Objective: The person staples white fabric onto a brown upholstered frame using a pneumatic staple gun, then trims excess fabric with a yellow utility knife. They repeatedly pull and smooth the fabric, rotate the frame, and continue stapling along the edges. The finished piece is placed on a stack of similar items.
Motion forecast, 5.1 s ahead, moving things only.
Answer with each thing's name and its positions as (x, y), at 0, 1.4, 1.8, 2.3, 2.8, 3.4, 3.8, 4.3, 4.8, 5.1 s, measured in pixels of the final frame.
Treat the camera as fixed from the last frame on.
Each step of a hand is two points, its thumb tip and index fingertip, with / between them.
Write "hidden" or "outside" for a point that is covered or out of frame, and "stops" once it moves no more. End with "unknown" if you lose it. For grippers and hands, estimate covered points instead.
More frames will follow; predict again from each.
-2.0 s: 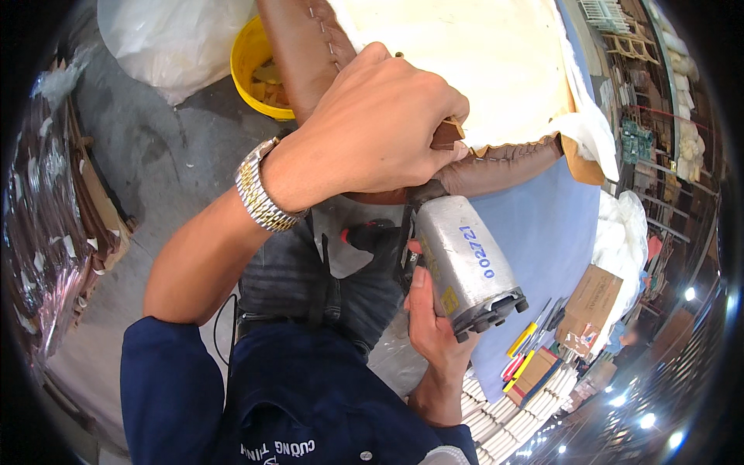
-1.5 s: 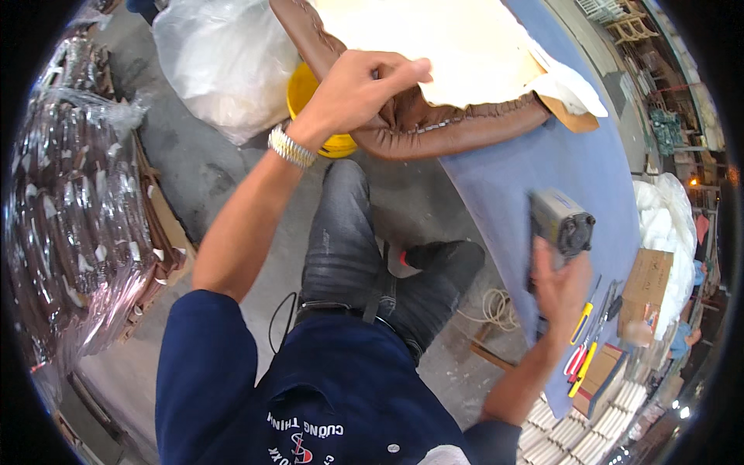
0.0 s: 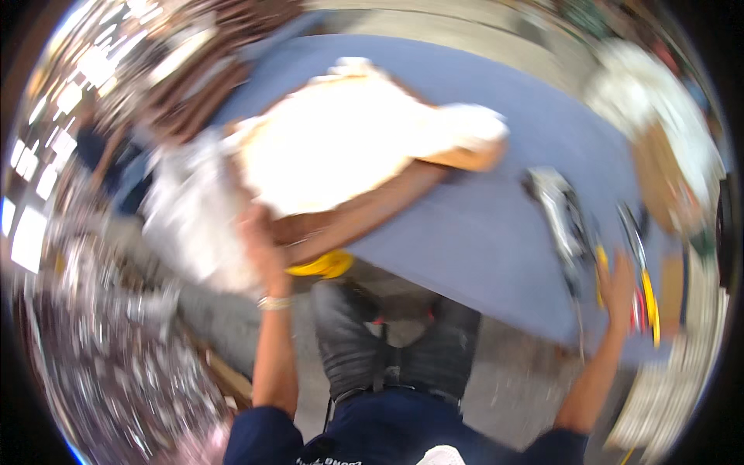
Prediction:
brown upholstered seat cushion: (343, 139) (322, 160) (322, 167) (333, 152) (346, 137) (332, 147) (332, 147) (332, 147) (320, 156) (313, 157)
silver pneumatic staple gun: (560, 221) (560, 221) (560, 221) (560, 221) (560, 221) (560, 221) (560, 221) (560, 221) (562, 200) (485, 265)
yellow-handled screwdriver: (601, 262) (392, 244) (402, 262) (383, 284) (351, 283) (497, 329) (375, 340) (618, 259) (606, 261) (596, 262)
left hand: (254, 228)/(251, 209) (327, 229)/(307, 207) (327, 239)/(311, 215) (321, 231)/(303, 212) (317, 226)/(285, 195) (305, 277)/(311, 272) (334, 298)/(361, 296) (280, 251)/(269, 234) (368, 211)/(340, 218) (361, 204)/(342, 217)
right hand: (594, 261)/(607, 248) (411, 263)/(386, 232) (418, 284)/(380, 253) (381, 290)/(378, 270) (361, 290)/(345, 275) (488, 351)/(487, 320) (379, 353)/(377, 329) (614, 267)/(622, 252) (564, 216)/(574, 197) (477, 286)/(487, 263)

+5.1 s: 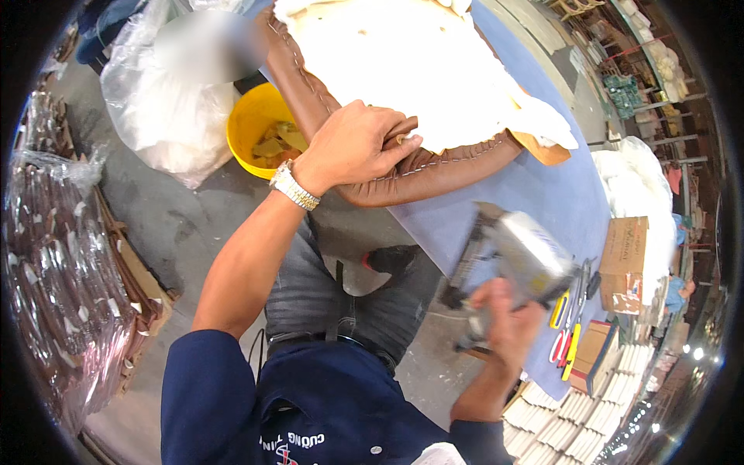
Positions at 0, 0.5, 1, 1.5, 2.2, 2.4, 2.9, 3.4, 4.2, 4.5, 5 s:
brown upholstered seat cushion: (401, 60) (390, 59) (388, 62) (393, 58) (397, 82) (403, 49) (401, 40) (406, 52) (397, 45) (410, 60) (407, 77)
silver pneumatic staple gun: (511, 267) (436, 246) (439, 267) (519, 271) (559, 260) stops
left hand: (420, 141)/(386, 141) (424, 145)/(392, 147) (423, 155)/(391, 158) (423, 140)/(392, 138) (374, 183)/(358, 156) (313, 97)/(291, 66) (321, 252)/(314, 238) (333, 248)/(325, 244) outside (452, 374)/(469, 333) (417, 228)/(463, 186)
right hand: (490, 280)/(502, 262) (404, 263)/(415, 246) (401, 288)/(416, 268) (504, 276)/(522, 263) (543, 132)/(534, 125) (524, 137)/(518, 128) (515, 147)/(512, 134) (523, 164)/(519, 150) (528, 164)/(518, 168) (488, 216)/(485, 227) (523, 168)/(517, 166)

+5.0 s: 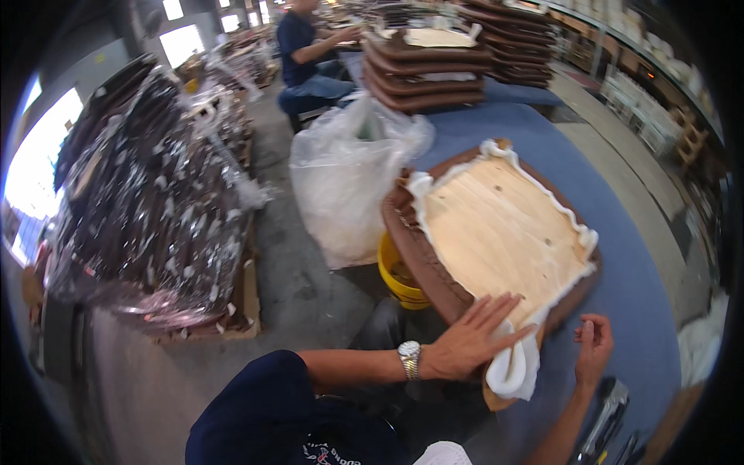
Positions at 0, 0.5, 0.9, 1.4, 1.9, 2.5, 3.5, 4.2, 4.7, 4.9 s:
brown upholstered seat cushion: (500, 235) (490, 244) (471, 229) (505, 207) (508, 236) (503, 233) (486, 228) (486, 236) (500, 223) (514, 237)
silver pneumatic staple gun: (604, 418) (604, 418) (604, 418) (604, 418) (604, 418) (604, 418) (609, 398) (496, 373) (485, 382) (451, 401)
left hand: (482, 356)/(525, 326) (479, 403)/(487, 393) (474, 364)/(461, 342) (490, 312)/(544, 225) (477, 378)/(511, 328) (486, 377)/(506, 326) (488, 338)/(484, 323) (491, 313)/(503, 291) (473, 266)/(505, 247) (484, 342)/(531, 292)
right hand: (587, 322)/(583, 320) (581, 318)/(581, 313) (553, 323)/(495, 290) (518, 303)/(544, 264) (501, 348)/(511, 340) (516, 331)/(518, 326) (607, 409)/(627, 395) (467, 394)/(480, 385) (459, 389)/(463, 383) (430, 405)/(450, 394)

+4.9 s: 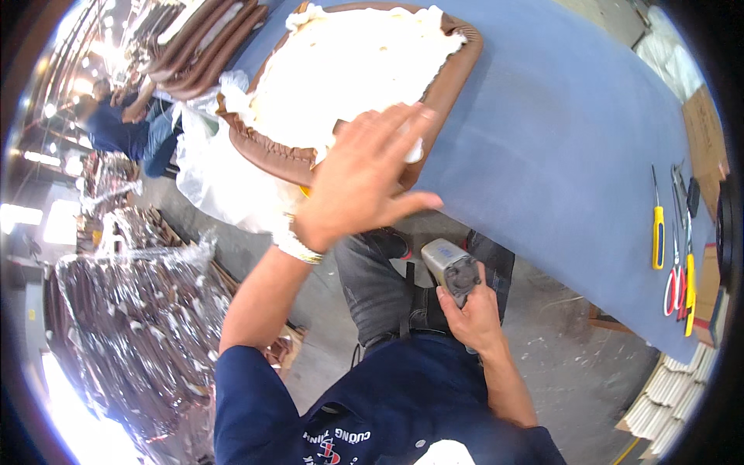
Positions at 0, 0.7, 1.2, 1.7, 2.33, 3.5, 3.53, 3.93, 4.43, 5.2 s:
brown upholstered seat cushion: (355, 79) (331, 88) (308, 107) (289, 106) (287, 110) (286, 109) (288, 109) (285, 102) (284, 96) (357, 89)
silver pneumatic staple gun: (451, 274) (446, 247) (421, 209) (442, 211) (407, 161) (409, 172) (409, 172) (392, 171) (398, 179) (479, 281)
left hand: (428, 194)/(424, 110) (382, 175)/(366, 163) (386, 161)/(384, 151) (352, 166)/(333, 159) (370, 146)/(359, 149) (373, 151)/(361, 152) (374, 150)/(362, 153) (364, 136)/(355, 140) (333, 114)/(330, 107) (497, 187)/(488, 138)
right hand: (441, 290)/(452, 264) (433, 272)/(440, 238) (418, 243)/(414, 209) (440, 226)/(439, 195) (414, 185)/(418, 164) (415, 194)/(420, 178) (415, 195)/(420, 179) (399, 189)/(402, 176) (404, 196)/(404, 192) (467, 302)/(470, 289)

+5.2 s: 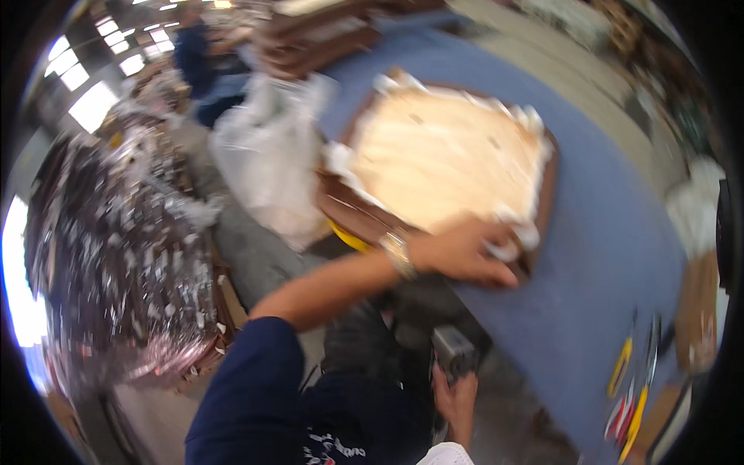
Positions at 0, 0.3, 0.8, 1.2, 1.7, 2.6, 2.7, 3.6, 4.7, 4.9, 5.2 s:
brown upholstered seat cushion: (442, 160) (449, 165) (446, 168) (431, 149) (426, 148) (420, 139) (417, 138) (414, 156) (414, 164) (413, 169) (411, 155)
silver pneumatic staple gun: (453, 355) (481, 368) (500, 310) (494, 339) (459, 326) (463, 308) (464, 330) (459, 275) (476, 295) (475, 285) (472, 277)
left hand: (505, 281)/(514, 240) (478, 262)/(479, 242) (488, 261)/(480, 253) (457, 231)/(452, 225) (442, 235)/(432, 224) (451, 215)/(450, 206) (450, 226)/(452, 207) (455, 225)/(450, 220) (465, 222)/(450, 221) (465, 226)/(448, 227) (453, 219)/(438, 215)
right hand: (434, 369)/(441, 360) (459, 380)/(463, 369) (478, 318)/(487, 306) (480, 345)/(492, 325) (432, 337)/(441, 324) (446, 312)/(447, 303) (448, 335)/(449, 325) (436, 286)/(450, 277) (442, 313)/(466, 291) (447, 303)/(467, 282) (453, 290)/(464, 273)

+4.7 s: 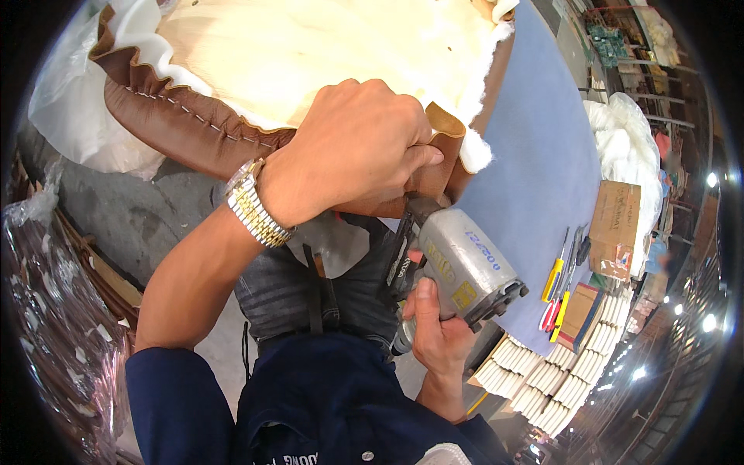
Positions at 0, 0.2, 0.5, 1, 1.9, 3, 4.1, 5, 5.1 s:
brown upholstered seat cushion: (331, 46) (329, 55) (336, 34) (363, 38) (329, 64) (381, 15) (400, 31) (386, 3) outside
silver pneumatic staple gun: (456, 267) (460, 262) (447, 242) (434, 277) (450, 257) (543, 223) stops
yellow-handled screwdriver: (555, 273) (555, 273) (555, 273) (555, 273) (555, 273) (551, 256) (454, 270) (407, 254) (387, 247)
left hand: (429, 155)/(398, 147) (428, 160)/(396, 155) (412, 152)/(379, 135) (417, 159)/(367, 143) (430, 158)/(403, 146) (333, 113)/(298, 105) (385, 113)/(330, 121) (370, 130)/(375, 93) (363, 130)/(358, 99)
right hand: (409, 288)/(435, 255) (419, 280)/(437, 247) (421, 259)/(429, 231) (404, 296)/(428, 267) (396, 277)/(414, 249) (545, 263)/(547, 263) (447, 302)/(445, 274) (411, 250)/(401, 219) (397, 245)/(382, 216)

